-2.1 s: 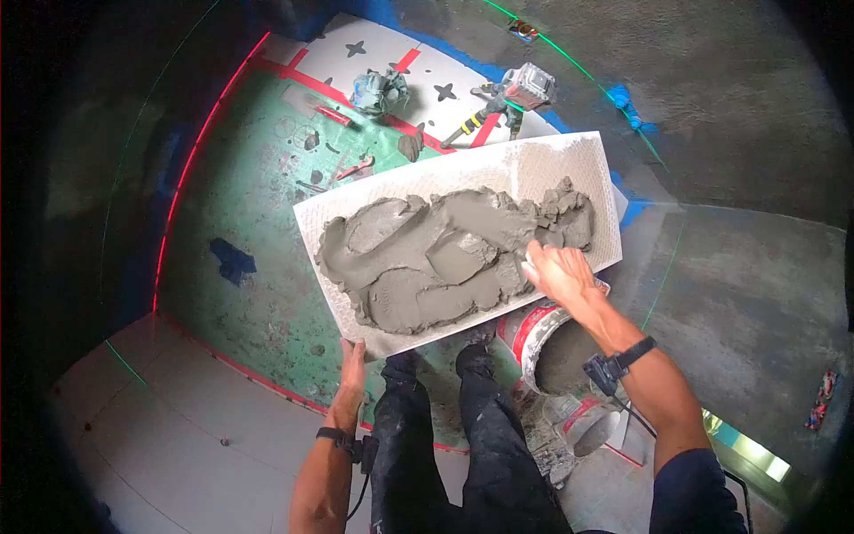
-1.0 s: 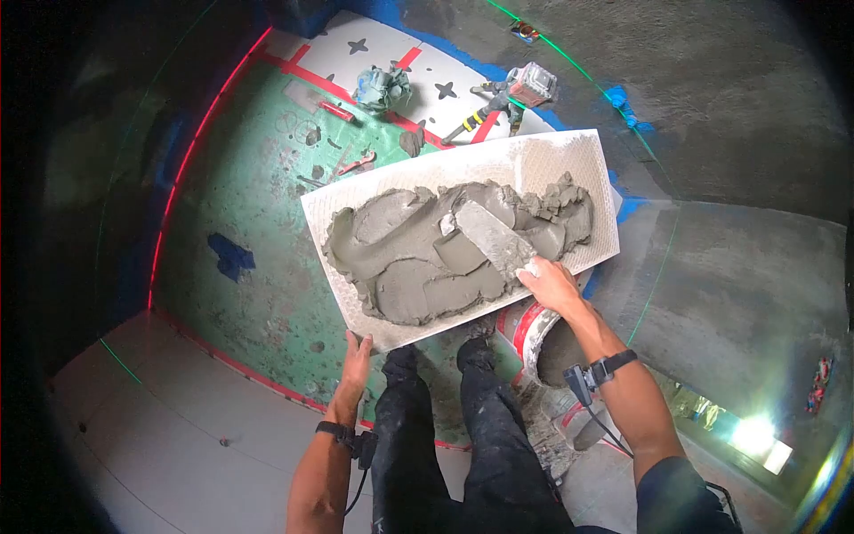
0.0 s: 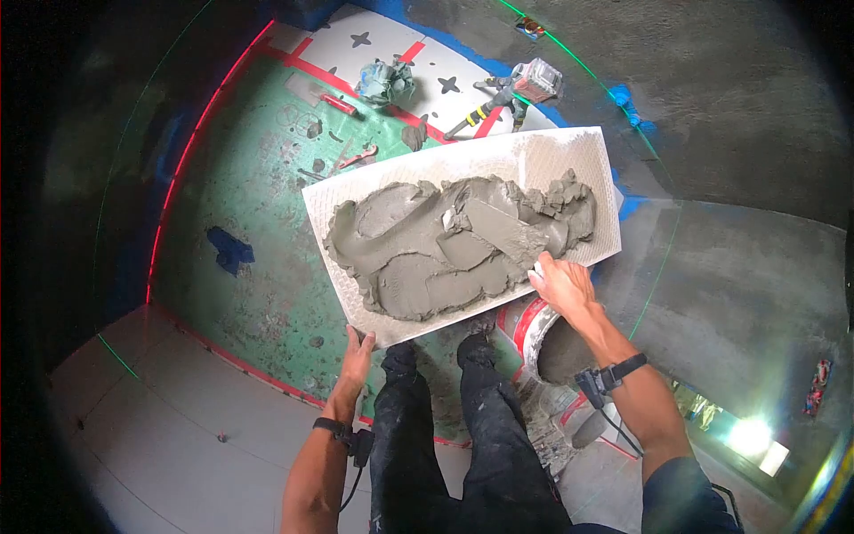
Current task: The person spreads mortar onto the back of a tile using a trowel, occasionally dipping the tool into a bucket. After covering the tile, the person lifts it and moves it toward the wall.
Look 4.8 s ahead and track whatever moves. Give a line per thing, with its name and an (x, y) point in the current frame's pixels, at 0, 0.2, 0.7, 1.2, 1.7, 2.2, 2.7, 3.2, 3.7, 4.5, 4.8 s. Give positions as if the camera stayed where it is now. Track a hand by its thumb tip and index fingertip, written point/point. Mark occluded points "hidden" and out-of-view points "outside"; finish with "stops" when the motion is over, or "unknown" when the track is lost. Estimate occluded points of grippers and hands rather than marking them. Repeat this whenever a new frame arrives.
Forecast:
flat steel trowel with red handle: (518, 242) (502, 251) (537, 340) (650, 458) (680, 447) (628, 373) (470, 287) (580, 244) (589, 239) (623, 265) (624, 269)
right hand: (537, 276)/(550, 268) (515, 282)/(528, 276) (544, 376)/(540, 372) (635, 476)/(633, 476) (666, 442)/(665, 444) (625, 399)/(617, 397) (488, 308)/(479, 314) (578, 265)/(573, 280) (600, 267)/(605, 265) (621, 299)/(629, 298) (627, 302)/(636, 299)

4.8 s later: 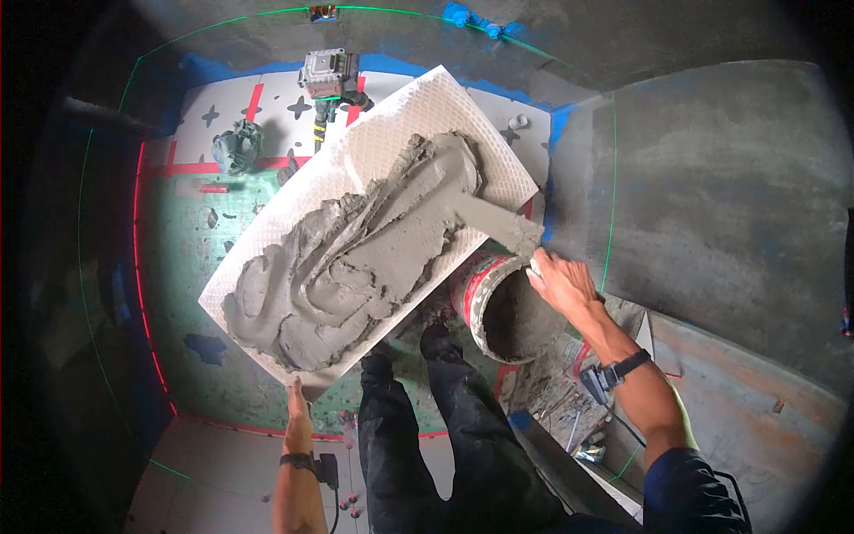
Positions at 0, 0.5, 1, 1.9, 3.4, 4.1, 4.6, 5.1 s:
flat steel trowel with red handle: (514, 232) (519, 241) (499, 244) (692, 395) (440, 213) (416, 285) (512, 217) (511, 222)
left hand: (294, 379)/(295, 376) (295, 381)/(295, 378) (295, 378)/(293, 377) (342, 404)/(332, 399) (323, 390)/(315, 385) (326, 389)/(320, 389) stops
right hand: (533, 273)/(546, 264) (528, 278)/(541, 269) (512, 282)/(524, 275) (676, 396)/(677, 394) (458, 237)/(457, 249) (439, 313)/(437, 322) (530, 261)/(541, 248) (531, 259)/(542, 250)

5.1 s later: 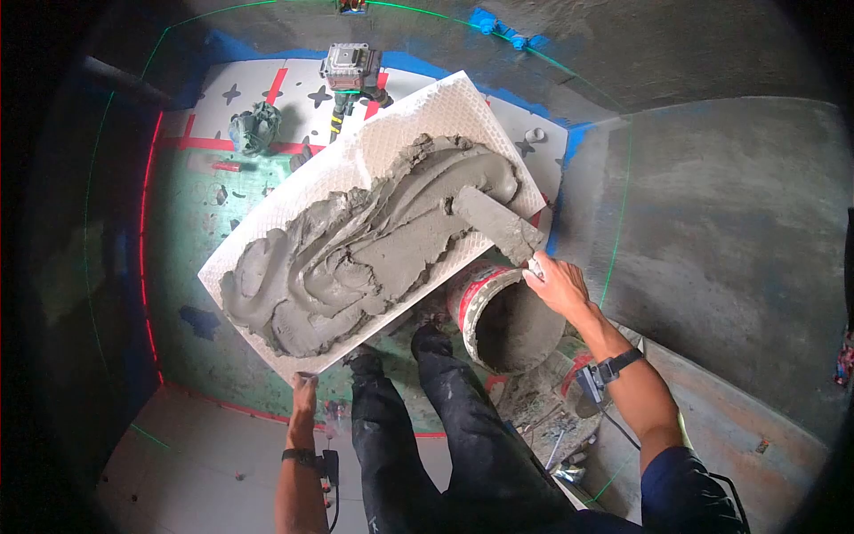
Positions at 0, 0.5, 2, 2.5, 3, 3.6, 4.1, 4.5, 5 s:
flat steel trowel with red handle: (512, 235) (479, 242) (682, 397) (621, 412) (396, 314) (357, 342) (325, 357) (386, 361) (362, 393)
left hand: (314, 378)/(308, 376) (314, 377)/(310, 376) (318, 401)/(315, 402) (361, 423)/(358, 409) (327, 411)/(326, 403) (285, 393)/(287, 386) (279, 394)/(288, 383) (277, 396)/(288, 385) (273, 400)/(286, 389)
right hand: (529, 274)/(541, 266) (493, 275)/(504, 267) (657, 402)/(663, 407) (618, 425)/(619, 423) (421, 340)/(430, 343) (384, 360)/(396, 356) (357, 376)/(372, 370) (408, 377)/(423, 375) (381, 402)/(396, 395)

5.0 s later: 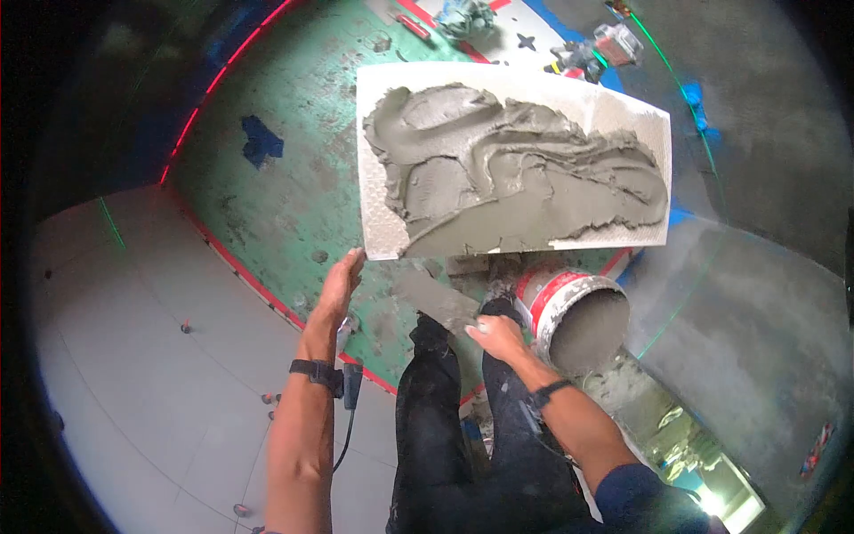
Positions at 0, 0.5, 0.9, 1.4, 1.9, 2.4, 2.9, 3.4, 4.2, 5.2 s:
flat steel trowel with red handle: (448, 307) (428, 262) (449, 276) (323, 191) (394, 202) (416, 199) (431, 269) (393, 213) (572, 234) (513, 255)
left hand: (352, 251)/(361, 252) (341, 256)/(360, 256) (316, 304)/(336, 301) (364, 357)/(379, 360) (373, 373)/(386, 373) (378, 369)/(390, 370) (375, 367)/(388, 371) (377, 376)/(388, 380) (375, 373)/(384, 373) (389, 360)/(391, 364)
right hand: (470, 327)/(484, 328) (447, 294)/(462, 297) (480, 298)/(501, 297) (350, 202)/(367, 214) (416, 216)/(435, 213) (434, 226)/(445, 242) (459, 296)/(475, 296) (423, 238)/(447, 225) (568, 263)/(573, 274) (529, 286)/(535, 291)

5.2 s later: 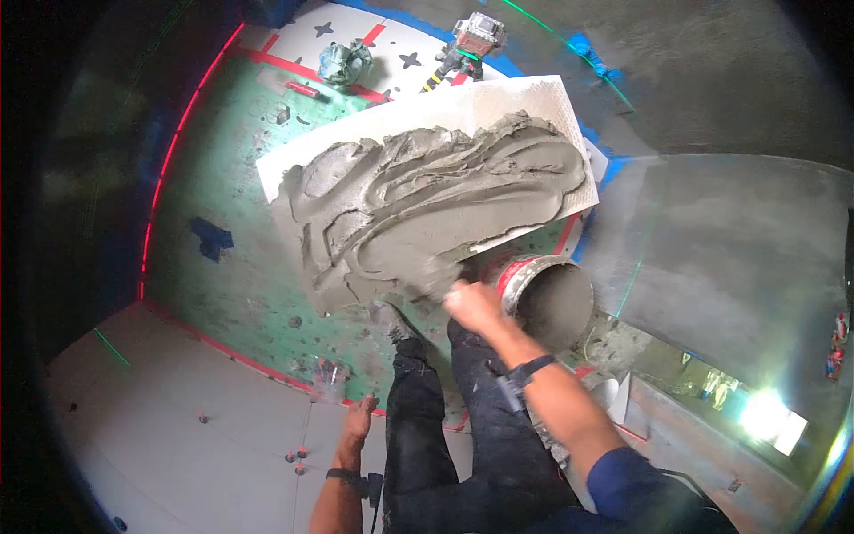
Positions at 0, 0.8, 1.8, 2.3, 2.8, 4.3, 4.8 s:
flat steel trowel with red handle: (432, 275) (384, 233) (536, 163) (500, 214) (527, 229) (618, 188) (592, 237)
left hand: (368, 395)/(374, 398) (361, 391)/(369, 395) (381, 353)/(385, 358) (444, 315)/(438, 325) (411, 339)/(407, 347) (461, 305)/(447, 310) (487, 290)/(472, 299)
right hand: (454, 298)/(465, 299) (417, 244)/(427, 236) (548, 180)/(556, 184) (528, 232)/(531, 236) (546, 248)/(548, 256) (621, 208)/(616, 213) (611, 246)/(613, 247)

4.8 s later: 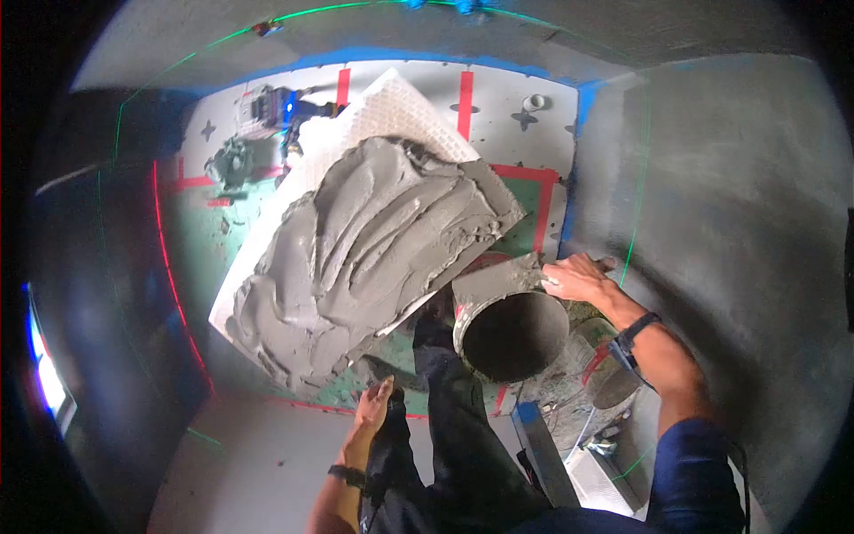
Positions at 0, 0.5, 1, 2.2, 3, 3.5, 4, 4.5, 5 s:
flat steel trowel with red handle: (514, 278) (446, 322) (397, 347) (326, 399) (268, 387) (285, 355) (258, 365) (343, 233) (388, 180)
left hand: (388, 383)/(391, 380) (386, 401)/(391, 398) (379, 425)/(387, 420) (353, 447)/(366, 443) (354, 456)/(366, 452) (353, 453)/(365, 451) (354, 448)/(365, 444) (347, 438)/(360, 436) (353, 424)/(366, 424)
right hand: (543, 283)/(554, 277) (478, 324)/(490, 316) (423, 352)/(435, 343) (340, 410)/(352, 401) (275, 398)/(281, 386) (303, 368)/(306, 361) (271, 380)/(281, 383) (355, 265)/(376, 256) (405, 217)/(423, 216)

